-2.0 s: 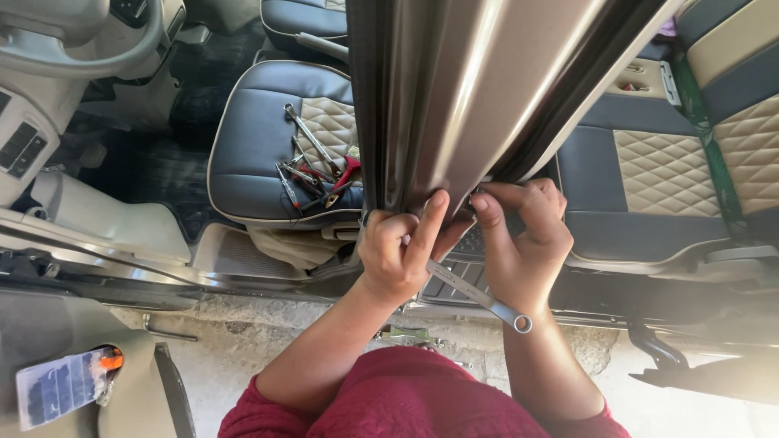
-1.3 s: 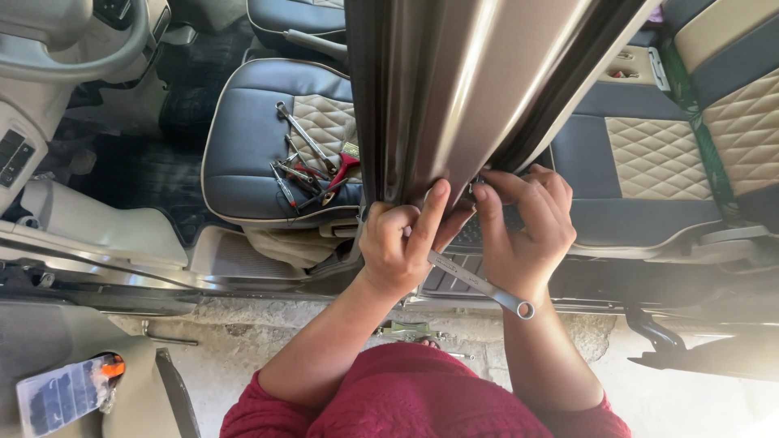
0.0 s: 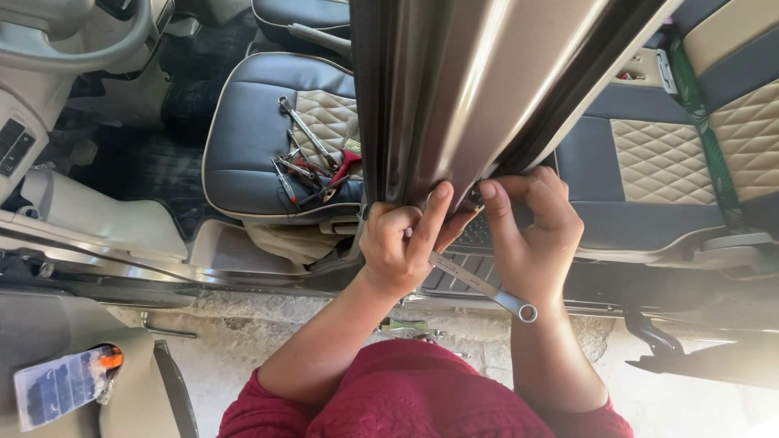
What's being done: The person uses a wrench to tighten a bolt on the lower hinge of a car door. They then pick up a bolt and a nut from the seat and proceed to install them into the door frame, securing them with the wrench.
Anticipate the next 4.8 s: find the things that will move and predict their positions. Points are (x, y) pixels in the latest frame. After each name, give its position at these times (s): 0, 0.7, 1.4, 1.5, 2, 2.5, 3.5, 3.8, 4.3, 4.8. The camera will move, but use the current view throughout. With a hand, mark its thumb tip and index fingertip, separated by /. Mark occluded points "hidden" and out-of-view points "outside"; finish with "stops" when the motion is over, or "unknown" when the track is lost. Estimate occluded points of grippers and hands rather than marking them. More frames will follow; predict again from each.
small dark bolt: (478, 186) (487, 179) (491, 182) (490, 179) (488, 180) (487, 179) (489, 186) (486, 189) (487, 179) (493, 177)
right hand: (485, 180)/(487, 190) (485, 184)/(495, 175) (486, 189)/(506, 158) (483, 188)/(500, 169) (486, 183)/(496, 170) (487, 183)/(493, 166) (487, 187)/(497, 177) (497, 175)/(505, 163) (487, 180)/(499, 174) (505, 174)/(507, 182)

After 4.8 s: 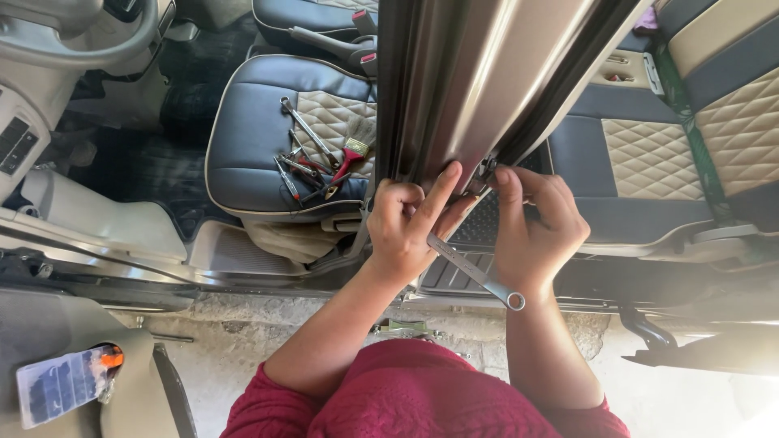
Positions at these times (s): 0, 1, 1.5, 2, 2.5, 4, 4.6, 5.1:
silver offset ring wrench: (463, 263) (465, 263) (463, 264) (464, 262) (458, 265) (446, 317) (368, 315) (317, 316)
small dark bolt: (489, 167) (490, 165) (486, 170) (495, 170) (504, 222) (491, 271) (438, 292) (381, 298)
left hand: (465, 197)/(456, 169) (469, 198)/(460, 169) (468, 201)/(456, 172) (469, 199)/(458, 169) (468, 200)/(425, 166) (484, 267)/(481, 259) (434, 290)/(436, 285) (373, 291)/(382, 286)
right hand: (501, 163)/(502, 172) (496, 168)/(501, 156) (486, 175)/(502, 169) (503, 175)/(516, 161) (507, 230)/(503, 216) (500, 270)/(484, 267) (452, 292)/(442, 279) (377, 304)/(380, 288)

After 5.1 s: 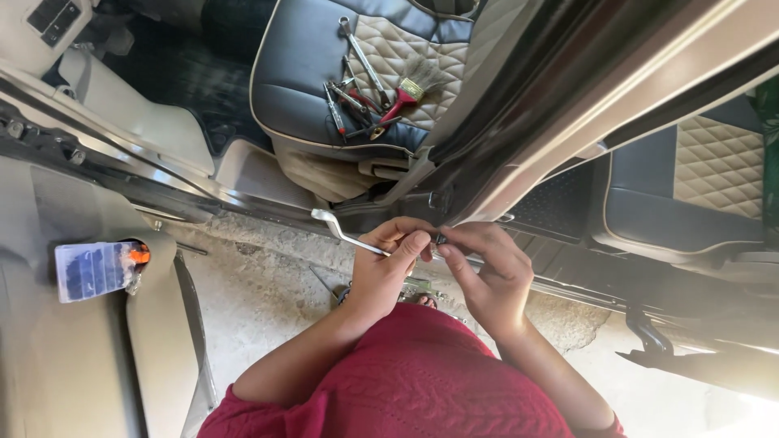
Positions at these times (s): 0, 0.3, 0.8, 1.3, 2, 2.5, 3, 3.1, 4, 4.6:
silver offset ring wrench: (366, 246) (363, 241) (354, 250) (363, 261) (372, 261) (367, 263) (363, 264) (365, 267) (407, 318) (385, 268)
small dark bolt: (438, 240) (431, 239) (421, 250) (427, 265) (440, 265) (432, 270) (433, 260) (433, 260) (430, 258) (444, 254)
left hand: (428, 232)/(436, 229) (429, 243)/(431, 228) (421, 254)/(426, 241) (426, 266)/(431, 253) (432, 265)/(441, 259) (439, 282)/(433, 257) (429, 263)/(432, 245) (429, 262)/(431, 245) (432, 261)/(425, 257) (440, 259)/(441, 246)
right hand: (438, 244)/(445, 229) (431, 239)/(431, 229) (421, 253)/(424, 245) (431, 264)/(430, 259) (446, 263)/(447, 257) (441, 271)/(436, 260) (443, 256)/(441, 248) (440, 255)/(438, 247) (436, 259)/(431, 253) (448, 254)/(449, 249)

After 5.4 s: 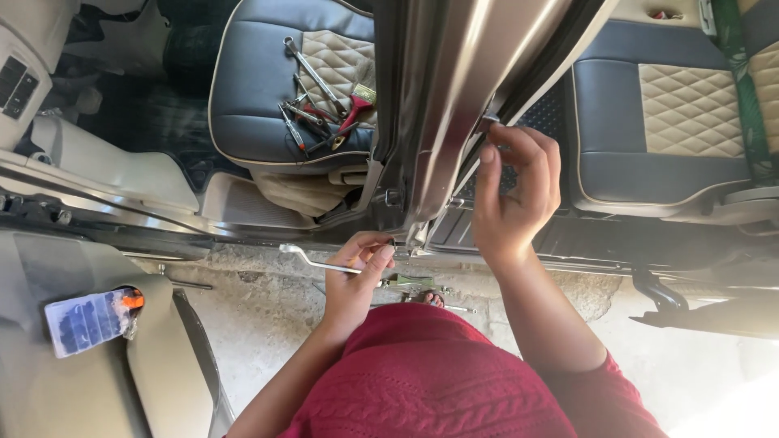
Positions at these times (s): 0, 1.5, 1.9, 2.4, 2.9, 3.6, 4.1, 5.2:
silver offset ring wrench: (337, 268) (330, 267) (335, 263) (353, 256) (393, 246) (435, 244) (379, 243) (175, 259)
small dark bolt: (391, 243) (395, 247) (401, 255) (429, 254) hidden hidden hidden hidden
left hand: (389, 249)/(390, 239) (393, 255)/(395, 237) (399, 264)/(399, 251) (424, 261)/(426, 250) (463, 226)/(454, 220) (487, 226)/(473, 223) (417, 257)/(412, 251) (195, 264)/(203, 259)
right hand: (493, 145)/(501, 129) (402, 249)/(399, 242) (399, 263)/(400, 261) (440, 250)/(436, 238) (462, 237)/(464, 212) (501, 241)/(480, 222) (421, 245)/(403, 240) (303, 106)/(308, 108)

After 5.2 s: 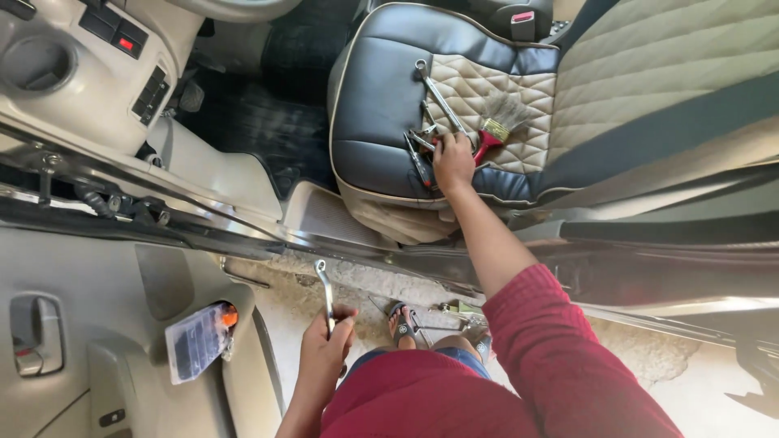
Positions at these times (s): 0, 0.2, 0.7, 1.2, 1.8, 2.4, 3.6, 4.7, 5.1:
silver offset ring wrench: (329, 314) (317, 310) (323, 297) (333, 288) (358, 268) (472, 277) (510, 342) stops
slim metal screwdriver: (417, 162) (417, 162) (419, 156) (425, 145) (473, 156) (778, 353) outside outside outside
left hand: (350, 323)/(355, 316) (335, 321)/(341, 313) (341, 306)/(347, 301) (348, 299)/(355, 294) (371, 280)/(380, 281) (483, 289)/(492, 287) (526, 349)/(532, 343) stops
right hand: (439, 139)/(442, 141) (418, 155)/(426, 132) (425, 174)/(440, 156) (445, 144)/(447, 167) (510, 179)/(496, 191) outside/(757, 348) outside outside outside

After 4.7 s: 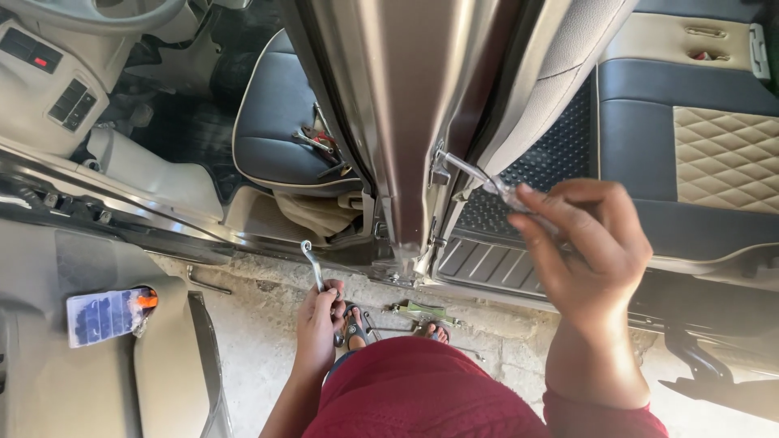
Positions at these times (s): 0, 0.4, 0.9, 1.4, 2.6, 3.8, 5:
silver offset ring wrench: (320, 287) (323, 288) (324, 287) (325, 287) (323, 287) (213, 283) (343, 256)
slim metal screwdriver: (497, 189) (503, 193) (506, 193) (504, 201) (497, 181) (306, 172) (260, 116)
left hand: (333, 294)/(343, 289) (336, 293)/(345, 288) (337, 294)/(347, 289) (338, 293)/(348, 288) (335, 294)/(345, 289) (234, 273)/(237, 271) (378, 287)/(373, 274)
right hand: (513, 209)/(533, 188) (522, 214)/(539, 201) (528, 216)/(542, 205) (529, 227)/(547, 206) (519, 197)/(536, 187) (316, 180)/(316, 191) (365, 283)/(362, 273)

